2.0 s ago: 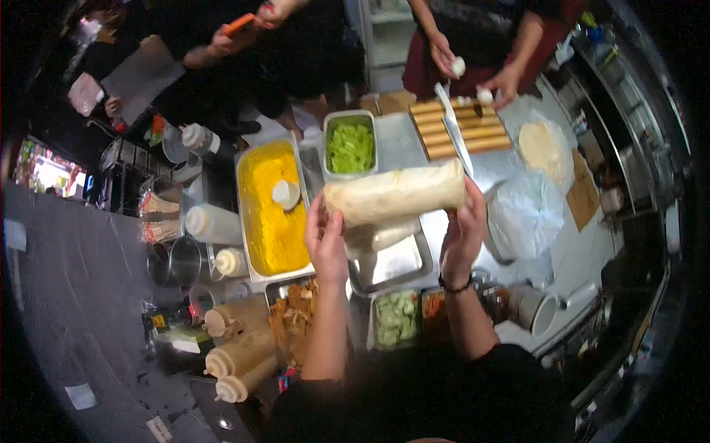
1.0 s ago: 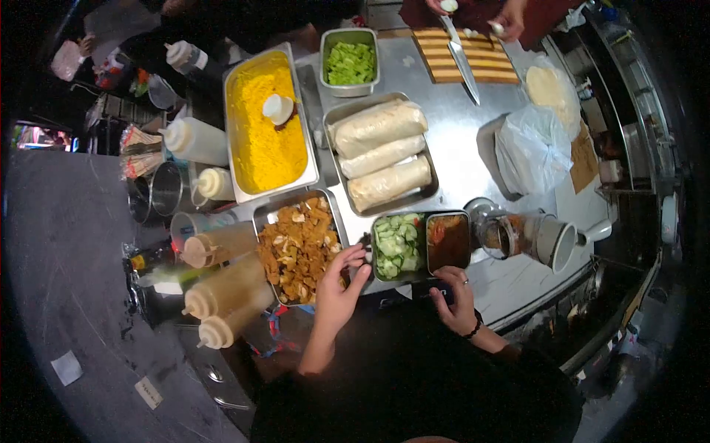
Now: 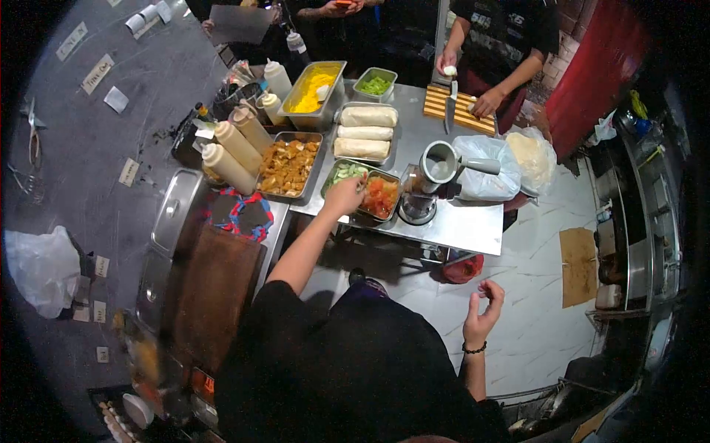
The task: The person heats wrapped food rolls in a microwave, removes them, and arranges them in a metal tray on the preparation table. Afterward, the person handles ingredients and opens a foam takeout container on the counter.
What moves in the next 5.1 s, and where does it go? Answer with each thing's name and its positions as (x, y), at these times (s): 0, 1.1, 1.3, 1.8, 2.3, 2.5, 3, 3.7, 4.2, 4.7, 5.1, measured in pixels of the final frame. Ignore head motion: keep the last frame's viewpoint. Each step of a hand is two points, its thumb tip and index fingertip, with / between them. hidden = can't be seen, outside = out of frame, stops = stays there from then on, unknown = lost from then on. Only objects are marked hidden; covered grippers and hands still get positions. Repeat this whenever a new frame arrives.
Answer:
large wrapped tortilla roll: (368, 116) (368, 116) (368, 116) (370, 116) (376, 96) (362, 93) (353, 90) (345, 87) (305, 83) (290, 79) (294, 77)
left hand: (364, 191)/(360, 180) (364, 150)/(369, 133) (363, 133)/(364, 119) (380, 126)/(383, 101) (380, 90)/(374, 84) (355, 68)/(373, 82) (349, 66)/(364, 78) (322, 62)/(349, 61) (271, 67)/(295, 62) (253, 68)/(275, 60) (258, 65)/(283, 56)
right hand: (473, 292)/(484, 281) (439, 297)/(450, 291) (439, 290)/(450, 284) (420, 314)/(433, 311) (416, 320)/(428, 316) (418, 306)/(430, 302) (419, 306)/(430, 303) (419, 314)/(428, 311) (431, 290)/(438, 284) (430, 299)/(433, 295) (432, 293)/(437, 290)

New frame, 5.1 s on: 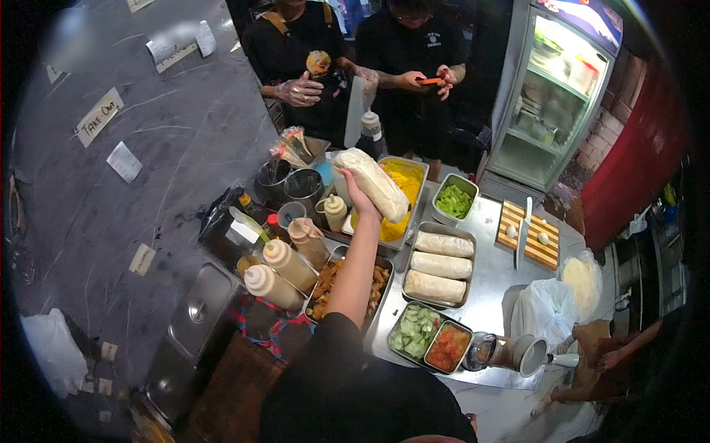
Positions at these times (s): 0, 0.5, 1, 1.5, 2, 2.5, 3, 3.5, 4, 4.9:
large wrapped tortilla roll: (373, 184) (412, 193) (438, 200) (441, 207) (441, 214) (456, 238) (446, 248) stops
left hand: (337, 170)/(370, 160) (387, 170)/(421, 167) (420, 172)/(451, 173) (428, 178)/(459, 183) (440, 187)/(459, 200) (473, 245)/(464, 227) (463, 268)/(463, 235) (472, 274)/(466, 240) (457, 315)/(446, 278) (439, 290)/(443, 281)
right hand: (465, 413)/(469, 409) (455, 426)/(461, 421) (447, 429)/(461, 427) (448, 429)/(461, 427) (449, 429)/(464, 426) (449, 429)/(463, 427) (446, 427)/(461, 426) (451, 424)/(464, 418) (450, 423)/(462, 418) (450, 426)/(460, 422)

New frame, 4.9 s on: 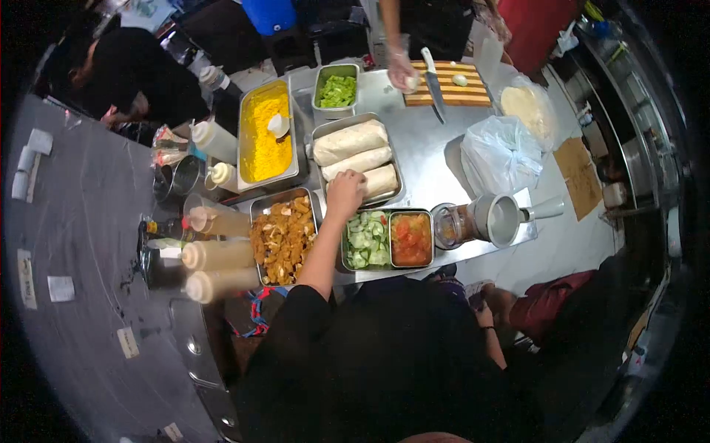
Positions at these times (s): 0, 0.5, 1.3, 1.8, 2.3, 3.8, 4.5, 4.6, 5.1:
left hand: (364, 189)/(363, 178) (361, 183)/(359, 177) (416, 228)/(417, 223) (442, 291)/(448, 286) (393, 312)/(386, 309) (365, 315)/(362, 308) (370, 307)/(368, 298) (378, 306)/(377, 297) (380, 311)/(379, 302)
right hand: (473, 306)/(480, 298) (468, 310)/(476, 305) (491, 271)/(496, 265) (456, 325)/(456, 321) (469, 377)/(467, 376) (468, 338)/(467, 335) (454, 346)/(458, 340) (455, 328)/(457, 322) (461, 235)/(463, 222)

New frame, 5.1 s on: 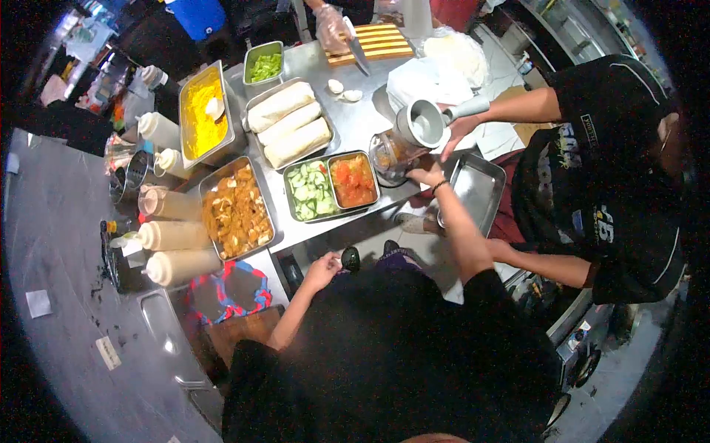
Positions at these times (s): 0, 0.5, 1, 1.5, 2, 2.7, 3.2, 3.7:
left hand: (341, 263)/(339, 255) (351, 267)/(346, 260) (369, 267)/(363, 258) (405, 264)/(401, 250) (543, 300)/(543, 292) (598, 210)/(596, 204) (647, 211)/(648, 205) (654, 210)/(652, 208)
right hand: (403, 168)/(402, 157) (416, 182)/(420, 166) (422, 259)/(420, 243) (461, 316)/(460, 313) (524, 291)/(525, 288) (584, 240)/(583, 238) (622, 211)/(622, 209) (636, 208)/(634, 209)

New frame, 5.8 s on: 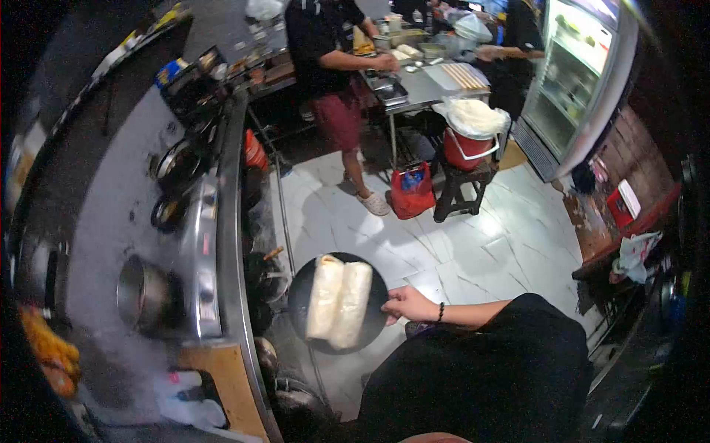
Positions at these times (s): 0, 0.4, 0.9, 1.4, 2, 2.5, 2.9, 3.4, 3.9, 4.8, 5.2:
black plate with two rolls: (338, 302) (397, 197) (434, 105) (433, 73) (420, 81) stops
left hand: (231, 416)/(219, 418) (337, 325)/(335, 326) (299, 173)/(296, 174) (377, 226)/(374, 231) (373, 188)/(371, 192) (381, 205)/(379, 207) (381, 195)/(378, 197) (453, 105)/(452, 104) (481, 105)/(469, 100) (474, 87)/(473, 86) (480, 102)/(473, 102)
right hand: (391, 294)/(396, 299) (431, 222)/(431, 227) (454, 128)/(452, 131) (442, 86)/(443, 88) (429, 91)/(428, 94) (428, 105)/(425, 105) (476, 91)/(477, 89) (484, 115)/(485, 110) (542, 128)/(540, 124) (534, 126)/(533, 127) (513, 113)/(509, 113)

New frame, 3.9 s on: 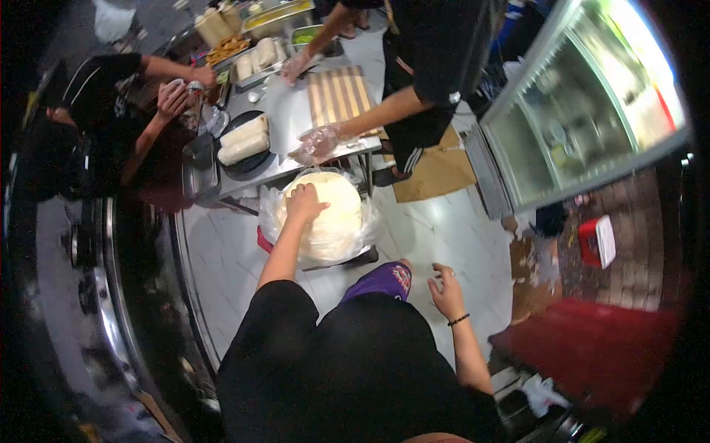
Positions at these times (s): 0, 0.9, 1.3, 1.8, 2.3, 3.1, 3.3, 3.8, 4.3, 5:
left hand: (328, 202)/(310, 187) (299, 185)/(297, 185) (323, 200)/(305, 203) (345, 195)/(320, 191) (385, 266)/(372, 267) (223, 387)/(224, 386) (205, 379)/(204, 380) (126, 298)/(127, 298) (142, 230)/(146, 227) (149, 229)/(151, 225)
right hand: (430, 278)/(436, 264) (483, 170)/(482, 169) (446, 151)/(441, 149) (373, 175)/(355, 180) (439, 284)/(428, 289) (249, 353)/(248, 354) (198, 369)/(195, 373) (152, 278)/(152, 273) (197, 186)/(207, 192) (210, 179)/(211, 182)

